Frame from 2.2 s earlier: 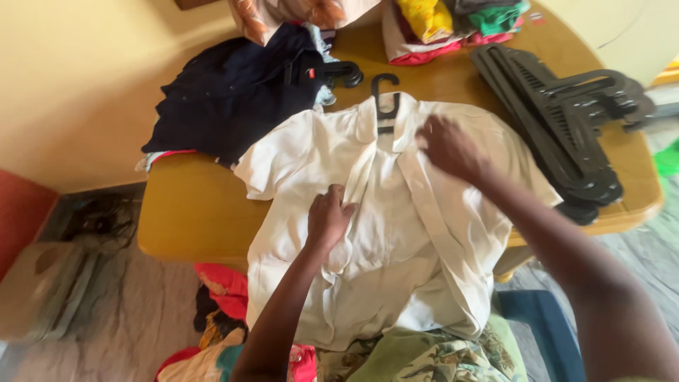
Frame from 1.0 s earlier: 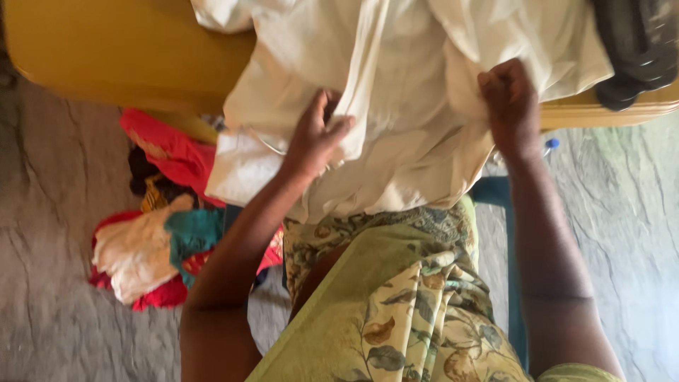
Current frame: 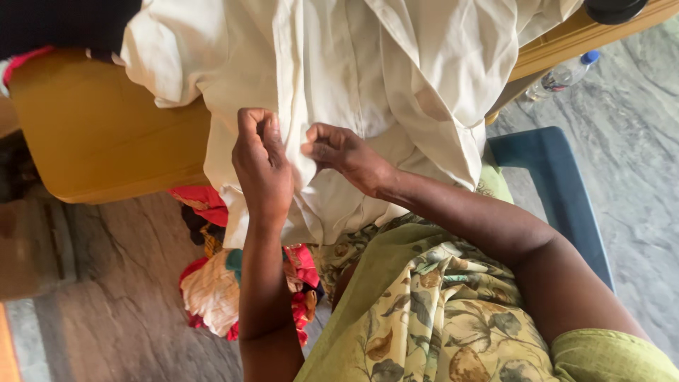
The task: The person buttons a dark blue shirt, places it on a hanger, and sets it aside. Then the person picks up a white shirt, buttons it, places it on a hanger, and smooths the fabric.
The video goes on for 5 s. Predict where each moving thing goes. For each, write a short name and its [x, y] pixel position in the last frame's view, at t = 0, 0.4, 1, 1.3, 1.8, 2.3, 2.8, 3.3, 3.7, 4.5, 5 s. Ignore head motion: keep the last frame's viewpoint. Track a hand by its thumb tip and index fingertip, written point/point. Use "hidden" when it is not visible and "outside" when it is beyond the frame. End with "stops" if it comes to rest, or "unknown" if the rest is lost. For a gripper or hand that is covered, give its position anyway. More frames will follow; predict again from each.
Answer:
white short-sleeved shirt on a black hanger: [350, 85] [346, 84] [354, 96] [345, 103] [333, 83] [331, 87] [335, 95] [330, 99] [329, 97] [342, 94] [346, 108]
left hand: [272, 121]/[271, 125] [235, 120]/[234, 120] [325, 142]/[327, 128] [334, 142]/[334, 145] [336, 83]/[329, 56] [307, 52]/[317, 36] [362, 35]/[341, 8] [340, 57]/[321, 39] [339, 60]/[324, 41] [352, 16]/outside [339, 64]/[353, 30]
right hand: [302, 142]/[302, 142] [326, 148]/[331, 146] [352, 110]/[325, 130] [350, 164]/[345, 161] [392, 32]/[391, 32] [369, 57]/[367, 54] [350, 118]/[345, 90] [344, 122]/[336, 101] [345, 125]/[340, 107] [350, 119]/[342, 105] [349, 114]/[333, 92]

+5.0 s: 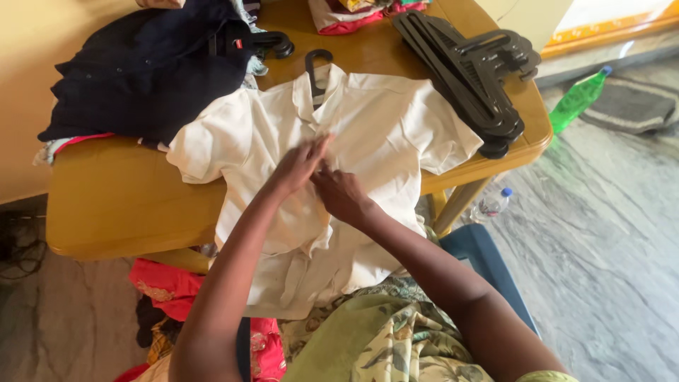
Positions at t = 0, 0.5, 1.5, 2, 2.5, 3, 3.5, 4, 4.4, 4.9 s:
white short-sleeved shirt on a black hanger: [324, 186] [302, 186] [327, 171] [324, 164] [321, 156] [317, 147] [318, 158] [326, 174] [331, 160] [327, 166]
left hand: [322, 154]/[333, 135] [309, 163]/[321, 152] [311, 121]/[307, 125] unknown
right hand: [325, 190]/[315, 173] [347, 220]/[352, 212] unknown

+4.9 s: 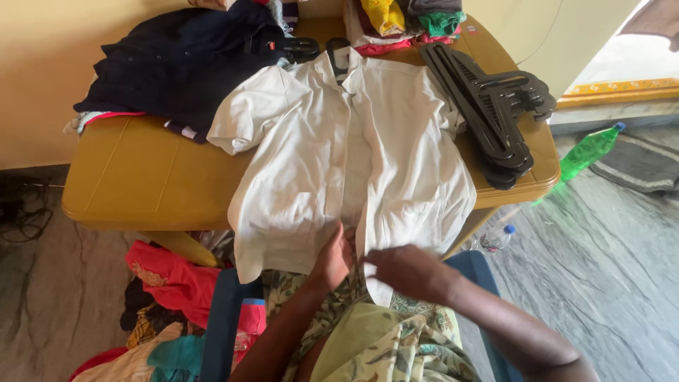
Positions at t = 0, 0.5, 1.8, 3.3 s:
white short-sleeved shirt on a black hanger: [350, 170] [349, 169] [337, 160] [338, 162]
left hand: [353, 238]/[370, 235] [358, 235]/[342, 214] [345, 209]/[342, 208] [353, 211]/[346, 212]
right hand: [369, 276]/[365, 261] [393, 196]/[395, 180] [357, 149]/[353, 147] [351, 151]/[353, 144]

